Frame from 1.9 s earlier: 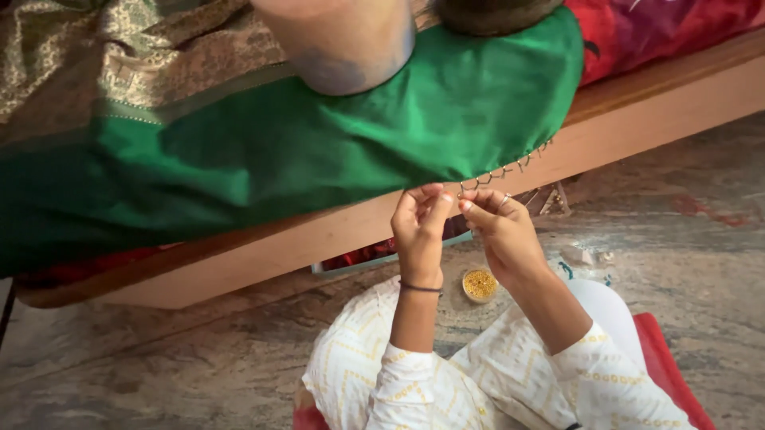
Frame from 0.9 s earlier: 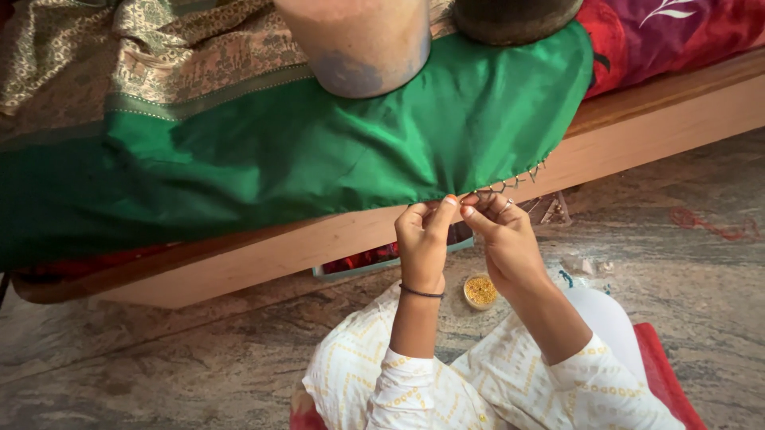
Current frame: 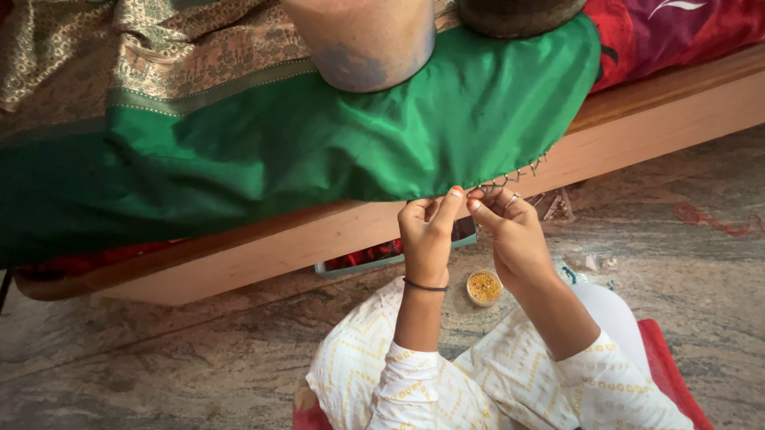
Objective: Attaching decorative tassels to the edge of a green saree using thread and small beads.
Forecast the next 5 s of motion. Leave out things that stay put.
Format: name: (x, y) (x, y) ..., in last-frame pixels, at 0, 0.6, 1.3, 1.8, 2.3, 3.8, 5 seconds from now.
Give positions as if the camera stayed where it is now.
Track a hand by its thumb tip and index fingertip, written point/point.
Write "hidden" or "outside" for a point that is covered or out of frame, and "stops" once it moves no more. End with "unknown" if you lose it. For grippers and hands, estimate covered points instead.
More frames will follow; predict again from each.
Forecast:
needle with green thread: (467, 195) (467, 198) (510, 245) (524, 311) (517, 325) (470, 270) (477, 266)
left hand: (454, 190)/(461, 193) (457, 188)/(471, 195) (457, 217)/(461, 215) (446, 211)/(454, 206) (446, 213)/(451, 209) (466, 289)/(456, 288) (468, 284)/(473, 276)
right hand: (474, 203)/(473, 196) (484, 204)/(491, 195) (562, 258)/(555, 261) (556, 339)/(556, 351) (544, 359)/(545, 370) (486, 262)/(478, 259) (489, 291)/(484, 276)

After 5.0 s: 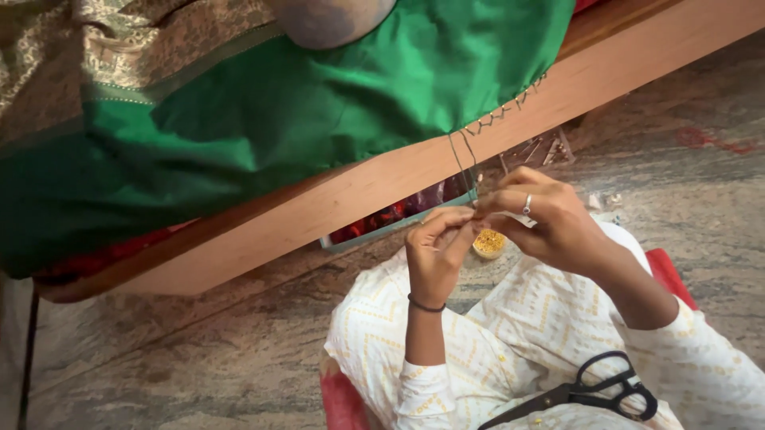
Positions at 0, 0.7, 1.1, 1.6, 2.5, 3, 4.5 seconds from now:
needle with green thread: (475, 205) (498, 284) (468, 169) (464, 157) (474, 141) (470, 146) (461, 164)
left hand: (469, 225)/(473, 217) (451, 151)/(458, 152) (450, 162)/(459, 163) (457, 170)/(457, 170) (462, 142)/(466, 140) (467, 151)/(461, 146) (448, 172)/(446, 174)
right hand: (489, 226)/(482, 212) (511, 325)/(515, 327) (487, 171)/(483, 166) (477, 152)/(485, 142) (486, 143)/(487, 141) (480, 137)/(479, 139) (480, 157)/(475, 158)

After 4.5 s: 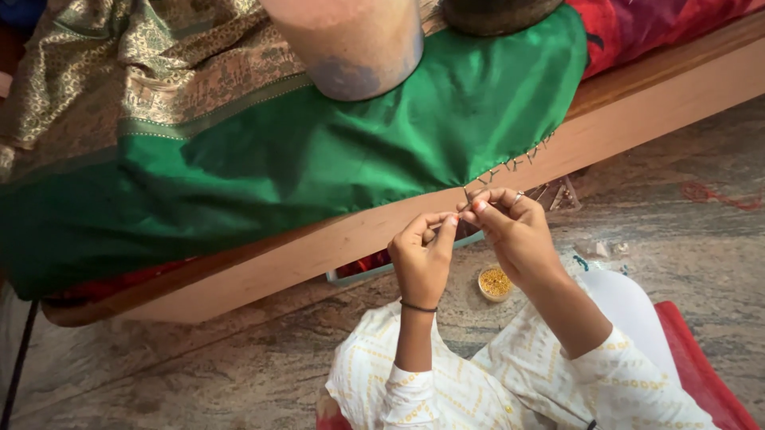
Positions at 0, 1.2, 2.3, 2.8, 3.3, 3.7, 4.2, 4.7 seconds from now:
needle with green thread: (464, 208) (465, 211) (473, 195) (465, 198) (468, 194) (461, 198) (461, 210) (462, 208)
left hand: (451, 216)/(449, 218) (446, 196)/(467, 205) (467, 196)/(464, 194) (465, 195)/(462, 197) (461, 197)/(462, 195) (459, 198)/(456, 196) (452, 215)/(449, 218) (468, 216)/(463, 223)
right hand: (482, 202)/(477, 202) (480, 220)/(471, 212) (496, 182)/(496, 180) (480, 199)/(480, 179) (488, 196)/(486, 192) (479, 199)/(480, 196) (484, 189)/(478, 194) (473, 187)/(466, 194)

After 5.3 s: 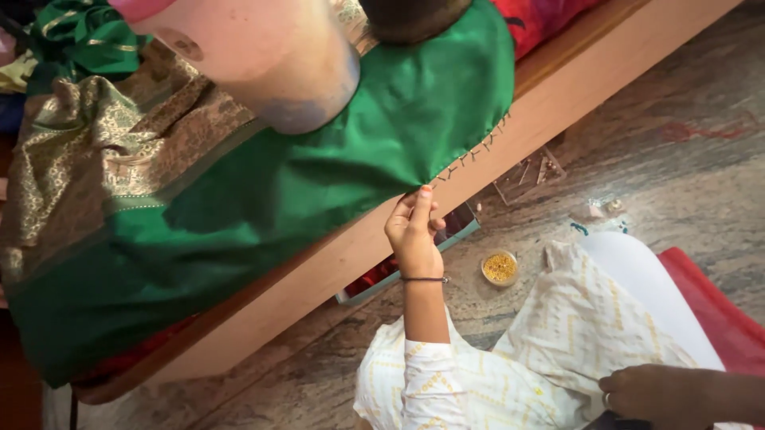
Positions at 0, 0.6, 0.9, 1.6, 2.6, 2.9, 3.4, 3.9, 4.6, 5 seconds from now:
black-handled scissors: (612, 422) (658, 322) (577, 209) (561, 204) (594, 403) (589, 404) (604, 393) (618, 382) stops
needle with green thread: (429, 201) (426, 207) (427, 210) (418, 211) (412, 187) (413, 190) (407, 193) (409, 185) (452, 197) (464, 222)
left hand: (425, 191)/(428, 190) (424, 199)/(427, 198) (421, 202)/(425, 197) (415, 203)/(416, 202) (426, 177)/(420, 176) (426, 183)/(423, 180) (419, 186)/(417, 191) (427, 175)/(424, 182) (444, 173)/(442, 167) (437, 170)/(439, 169)
right hand: (641, 417)/(624, 409) (691, 342)/(661, 320) (594, 255)/(613, 231) (583, 242)/(586, 219) (611, 404)/(597, 403) (600, 417)/(608, 419) (606, 397)/(615, 392) (515, 285)/(512, 281) (461, 184)/(457, 184) (482, 234)/(471, 238)

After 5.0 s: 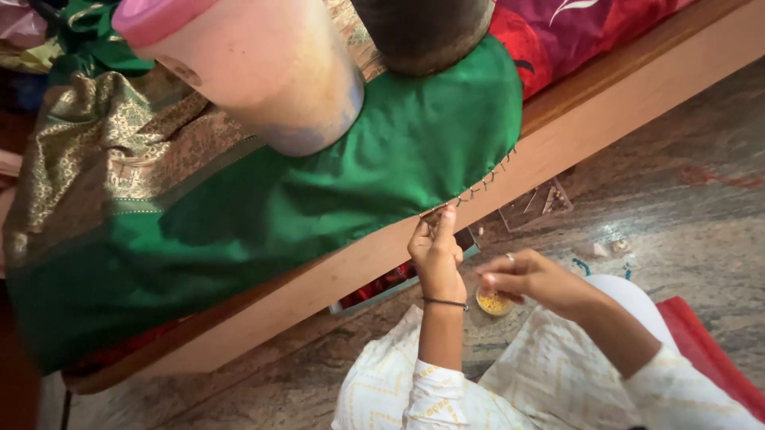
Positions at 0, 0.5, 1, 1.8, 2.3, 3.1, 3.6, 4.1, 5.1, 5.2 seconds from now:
needle with green thread: (471, 263) (569, 262) (579, 279) (566, 274) (566, 274) (504, 284) (470, 296) (471, 269) (437, 229) (436, 229)
left hand: (449, 210)/(451, 209) (482, 243)/(480, 247) (500, 285)/(495, 282) (503, 288)/(490, 278) (511, 288)/(498, 289) (471, 269)/(486, 264) (450, 285)/(474, 278) (415, 262)/(461, 256) (421, 231)/(426, 241) (421, 232)/(425, 244)
right hand: (489, 277)/(477, 279) (604, 267)/(603, 265) (598, 291)/(598, 289) (582, 282)/(584, 279) (584, 282)/(583, 278) (514, 294)/(514, 287) (487, 308)/(488, 303) (477, 274)/(475, 267) (443, 237)/(443, 232) (443, 239)/(441, 234)

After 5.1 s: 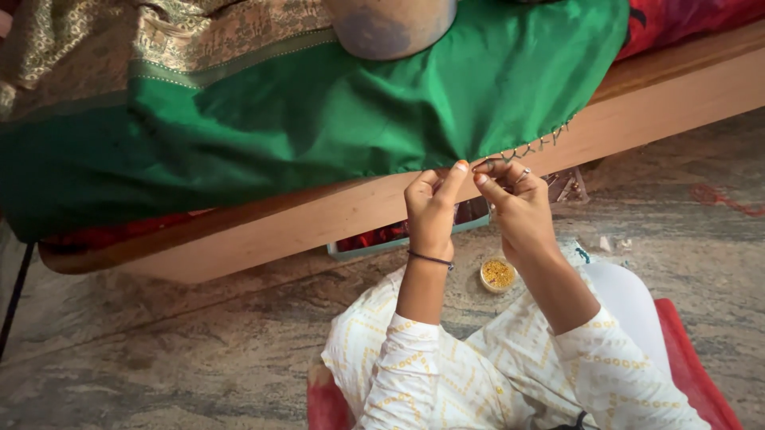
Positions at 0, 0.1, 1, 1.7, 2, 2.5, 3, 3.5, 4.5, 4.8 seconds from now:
needle with green thread: (475, 167) (474, 166) (477, 160) (537, 203) (558, 218) (590, 204) (504, 199) (496, 202) (515, 288) (492, 200)
left hand: (458, 164)/(461, 176) (458, 165)/(458, 180) (468, 163)/(475, 160) (473, 182)/(479, 177) (466, 180)/(473, 175) (462, 179)/(467, 174) (492, 215)/(488, 214) (491, 221)/(484, 219) (470, 187)/(476, 182) (468, 187)/(478, 189)
right hand: (479, 177)/(480, 171) (478, 178)/(477, 172) (526, 180)/(529, 165) (571, 214)/(570, 211) (608, 222)/(610, 220) (641, 206)/(645, 202) (531, 186)/(524, 179) (514, 196)/(510, 191) (537, 319)/(534, 318) (511, 211)/(504, 201)

